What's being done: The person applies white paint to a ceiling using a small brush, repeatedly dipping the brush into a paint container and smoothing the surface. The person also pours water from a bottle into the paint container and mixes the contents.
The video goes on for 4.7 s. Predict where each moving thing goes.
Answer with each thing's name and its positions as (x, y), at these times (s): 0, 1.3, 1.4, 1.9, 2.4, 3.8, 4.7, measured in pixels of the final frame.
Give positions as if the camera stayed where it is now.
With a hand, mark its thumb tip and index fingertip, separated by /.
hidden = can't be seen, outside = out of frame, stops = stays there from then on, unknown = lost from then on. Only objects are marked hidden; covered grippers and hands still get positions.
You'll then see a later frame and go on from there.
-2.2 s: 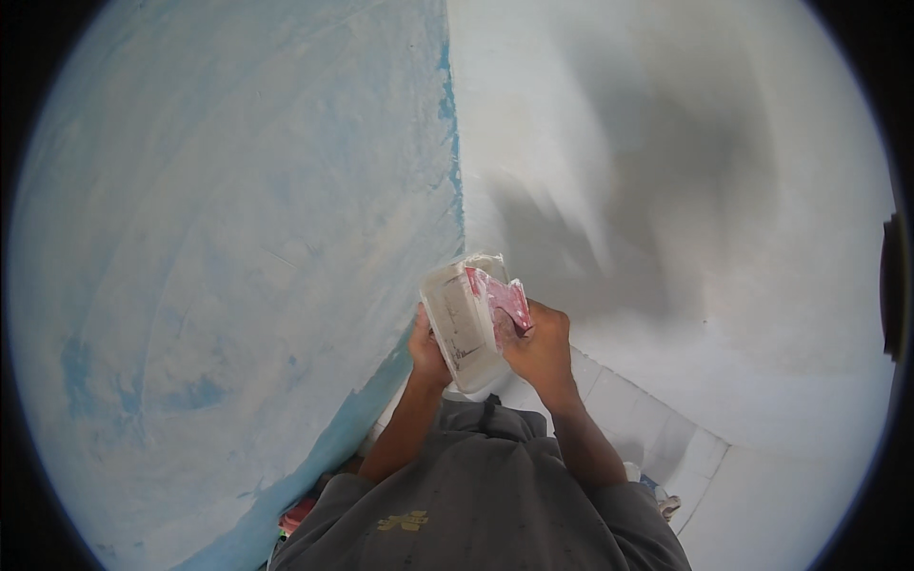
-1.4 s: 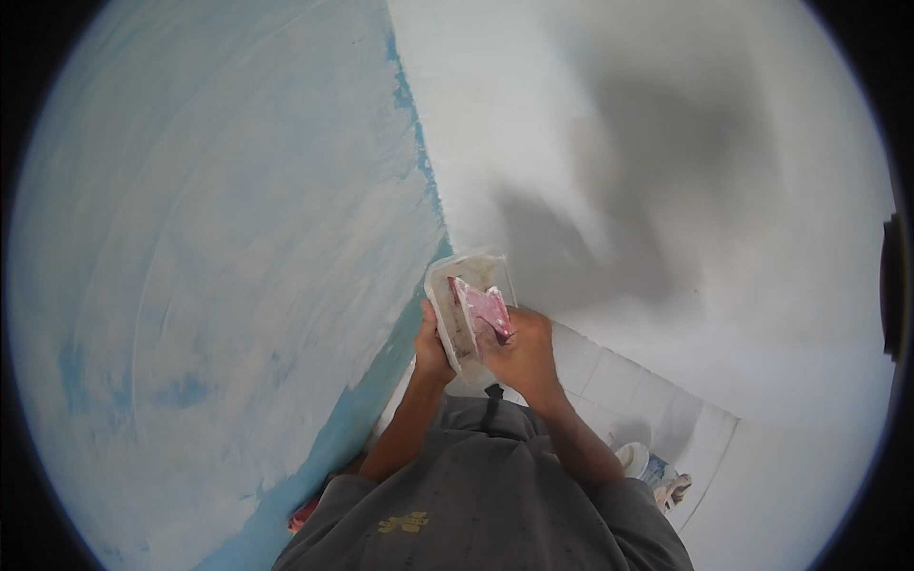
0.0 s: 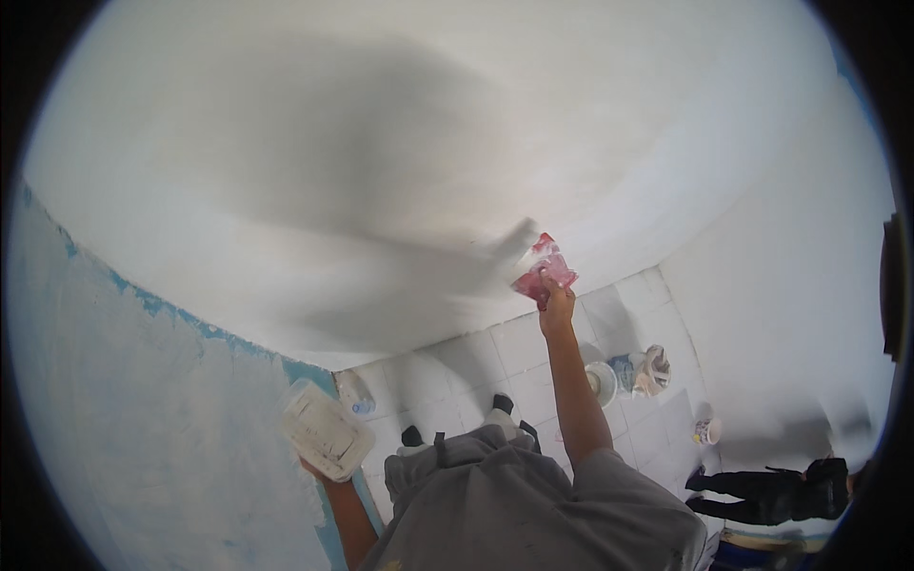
clear plastic tub: (327, 431) (360, 469) (360, 474) (384, 448) (387, 446) (463, 508) (445, 494)
red plastic scraper: (543, 270) (527, 282) (548, 275) (556, 272) (540, 268) (561, 250) (520, 259)
left hand: (294, 443)/(307, 411) (333, 485)/(331, 451) (332, 490)/(331, 459) (355, 460)/(359, 427) (359, 463)/(368, 428) (441, 522)/(447, 485) (423, 508)/(427, 468)
right hand: (538, 278)/(537, 276) (523, 283)/(526, 276) (541, 280)/(545, 274) (553, 275)/(557, 270) (537, 267)/(541, 260) (548, 253)/(561, 238) (514, 269)/(522, 250)

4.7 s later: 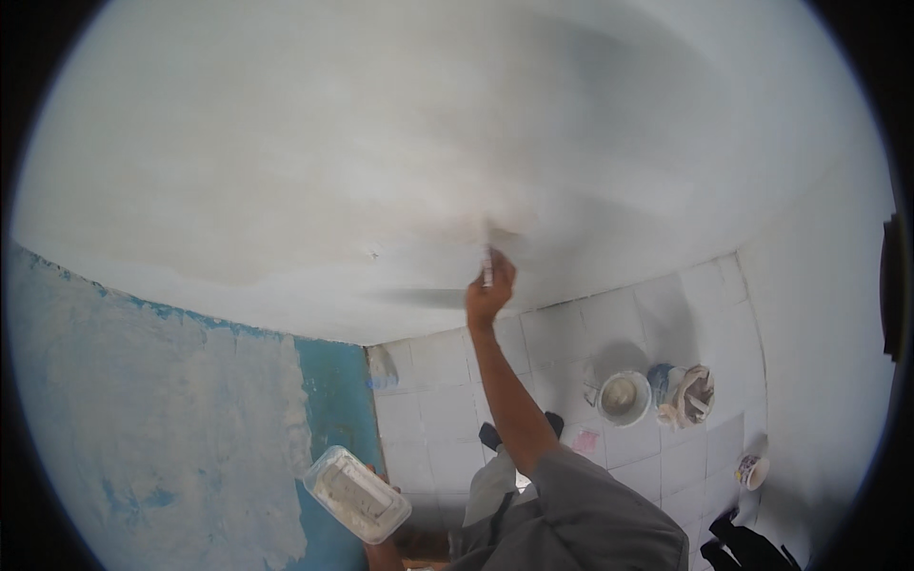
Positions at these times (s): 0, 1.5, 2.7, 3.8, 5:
red plastic scraper: (488, 257) (538, 232) (513, 227) (558, 213) (574, 216)
left hand: (331, 499)/(349, 466) (320, 503)/(332, 473) (321, 502)/(330, 472) (329, 512)/(338, 481) (330, 515)/(344, 483)
right hand: (483, 269)/(488, 247) (527, 240)/(539, 221) (495, 248)/(501, 219) (556, 221)/(566, 202) (566, 239)/(580, 216)

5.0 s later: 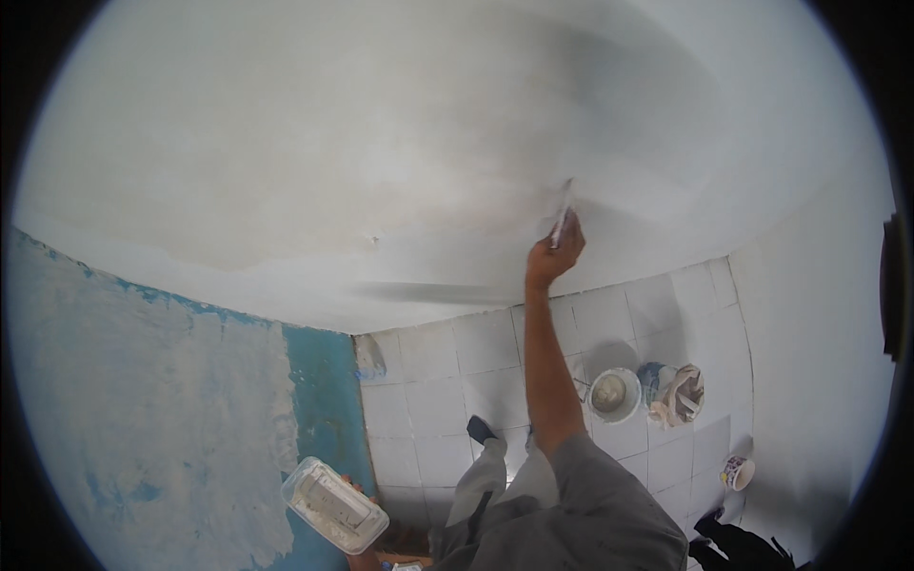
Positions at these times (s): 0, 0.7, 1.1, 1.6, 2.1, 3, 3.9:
clear plastic tub: (336, 505) (338, 492) (362, 475) (363, 475) (369, 473) (426, 450) hidden
red plastic scraper: (561, 214) (538, 206) (589, 169) (574, 84) (483, 73) (471, 335) (478, 410)
left hand: (308, 508)/(322, 477) (314, 495)/(327, 463) (334, 479)/(357, 445) (335, 477)/(352, 443) (339, 476)/(353, 441) (379, 454)/(408, 419) unknown
right hand: (552, 237)/(567, 214) (530, 217)/(546, 197) (564, 185)/(582, 170) (548, 99)/(565, 75) (478, 94)/(493, 60) (474, 332)/(472, 322) (480, 399)/(481, 391)

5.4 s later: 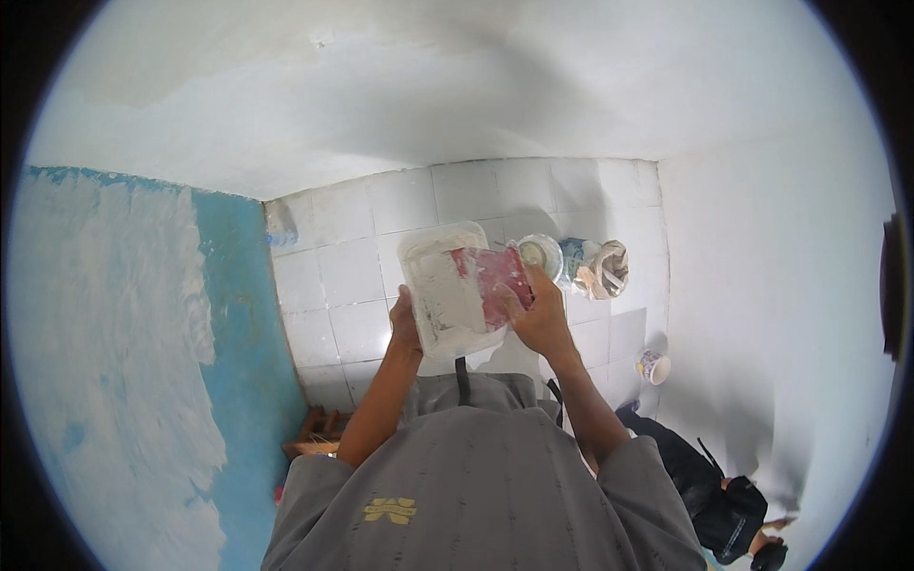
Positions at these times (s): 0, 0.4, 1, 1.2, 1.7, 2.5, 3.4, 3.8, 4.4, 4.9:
clear plastic tub: (450, 290) (523, 278) (558, 263) (561, 261) (562, 247) (546, 254) (559, 250) (561, 242) (558, 245) (584, 246)
red plastic scraper: (490, 287) (558, 271) (571, 264) (570, 262) (570, 246) (555, 253) (568, 250) (571, 243) (569, 247) (586, 234)
white-handled trowel: (611, 271) (611, 271) (611, 271) (604, 268) (593, 275) (591, 276) (589, 275) (598, 273) (615, 271) (644, 245)
left hand: (395, 283)/(437, 269) (494, 277)/(507, 270) (535, 251)/(542, 250) (542, 250)/(546, 249) (540, 233)/(547, 235) (522, 241)/(533, 242) (541, 238)/(547, 239) (546, 230)/(550, 233) (544, 234)/(549, 237) (575, 237)/(579, 238)
right hand: (500, 287)/(510, 265) (579, 269)/(582, 247) (615, 277)/(617, 272) (597, 280)/(599, 273) (589, 287)/(588, 288) (580, 290)/(581, 289) (588, 295)/(589, 295) (601, 301)/(599, 303) (617, 304)/(615, 301) (641, 290)/(643, 278)

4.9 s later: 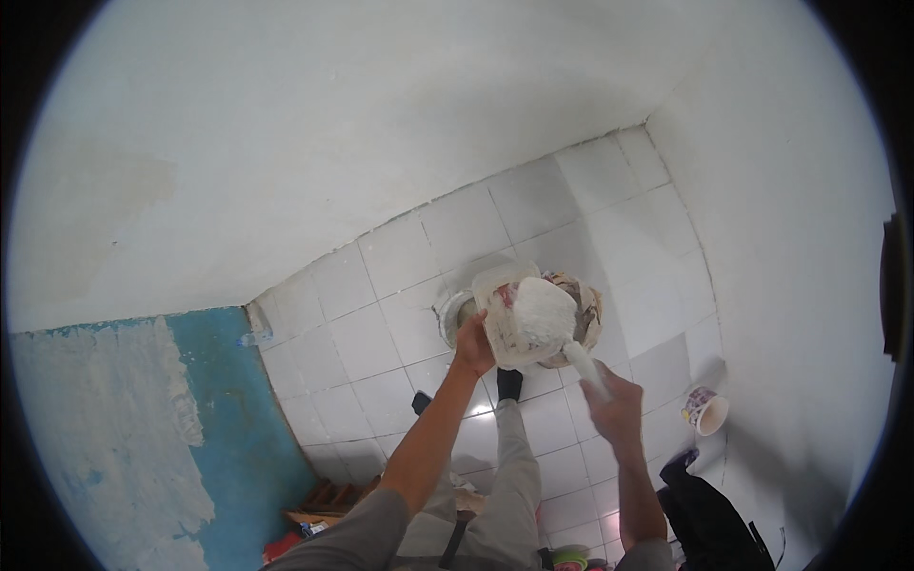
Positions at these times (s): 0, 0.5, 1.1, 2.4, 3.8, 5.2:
clear plastic tub: (507, 314) (507, 304) (503, 307) (494, 309) (377, 358) (226, 404)
red plastic scraper: (507, 294) (542, 279) (539, 282) (524, 269) (389, 336) (192, 407)
white-handled trowel: (554, 324) (524, 323) (517, 316) (536, 320) (582, 337) hidden
left hand: (481, 310)/(502, 301) (472, 302)/(497, 288) (466, 308)/(488, 293) (453, 305)/(480, 293) (331, 369)/(359, 333) (218, 426)/(227, 397)
right hand: (586, 382)/(593, 359) (552, 384)/(560, 356) (551, 379)/(561, 351) (583, 388)/(586, 358) (575, 355)/(589, 341) (191, 404)/(189, 398)

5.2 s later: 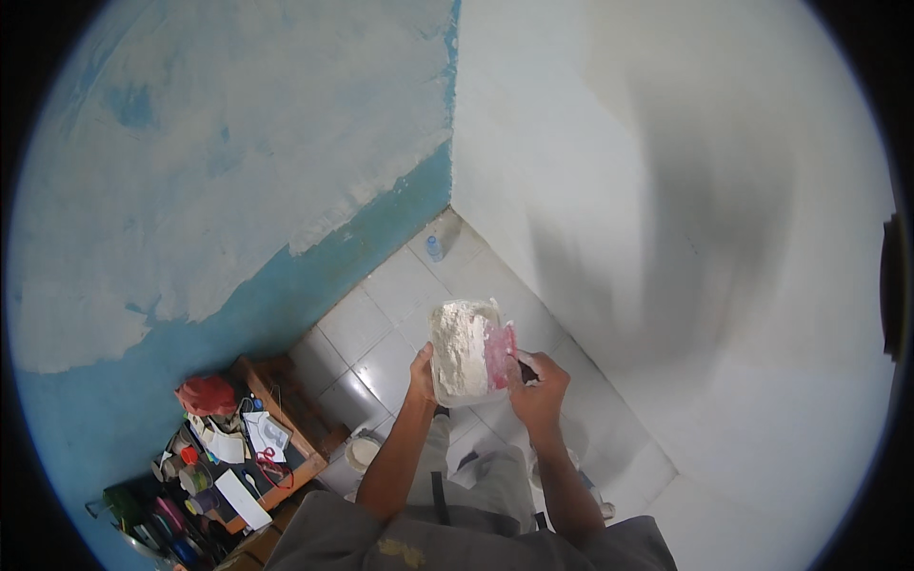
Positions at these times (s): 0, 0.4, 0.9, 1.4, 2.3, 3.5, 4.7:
clear plastic tub: (467, 351) (443, 316) (407, 292) (390, 298) (425, 293) stops
red plastic scraper: (498, 355) (464, 301) (424, 294) (404, 301) (439, 289) stops
clear plastic water bottle: (434, 247) (434, 247) (434, 247) (435, 247) (449, 304) (432, 316) (441, 323)
left hand: (425, 344)/(456, 332) (399, 313)/(426, 302) (373, 293)/(403, 278) (357, 300)/(390, 281) (392, 299)/(414, 287) stops
right hand: (510, 360)/(514, 354) (476, 309)/(478, 298) (451, 275)/(466, 261) (423, 257)/(437, 242) (461, 323)/(465, 296) (443, 339)/(456, 321) (451, 347)/(464, 327)

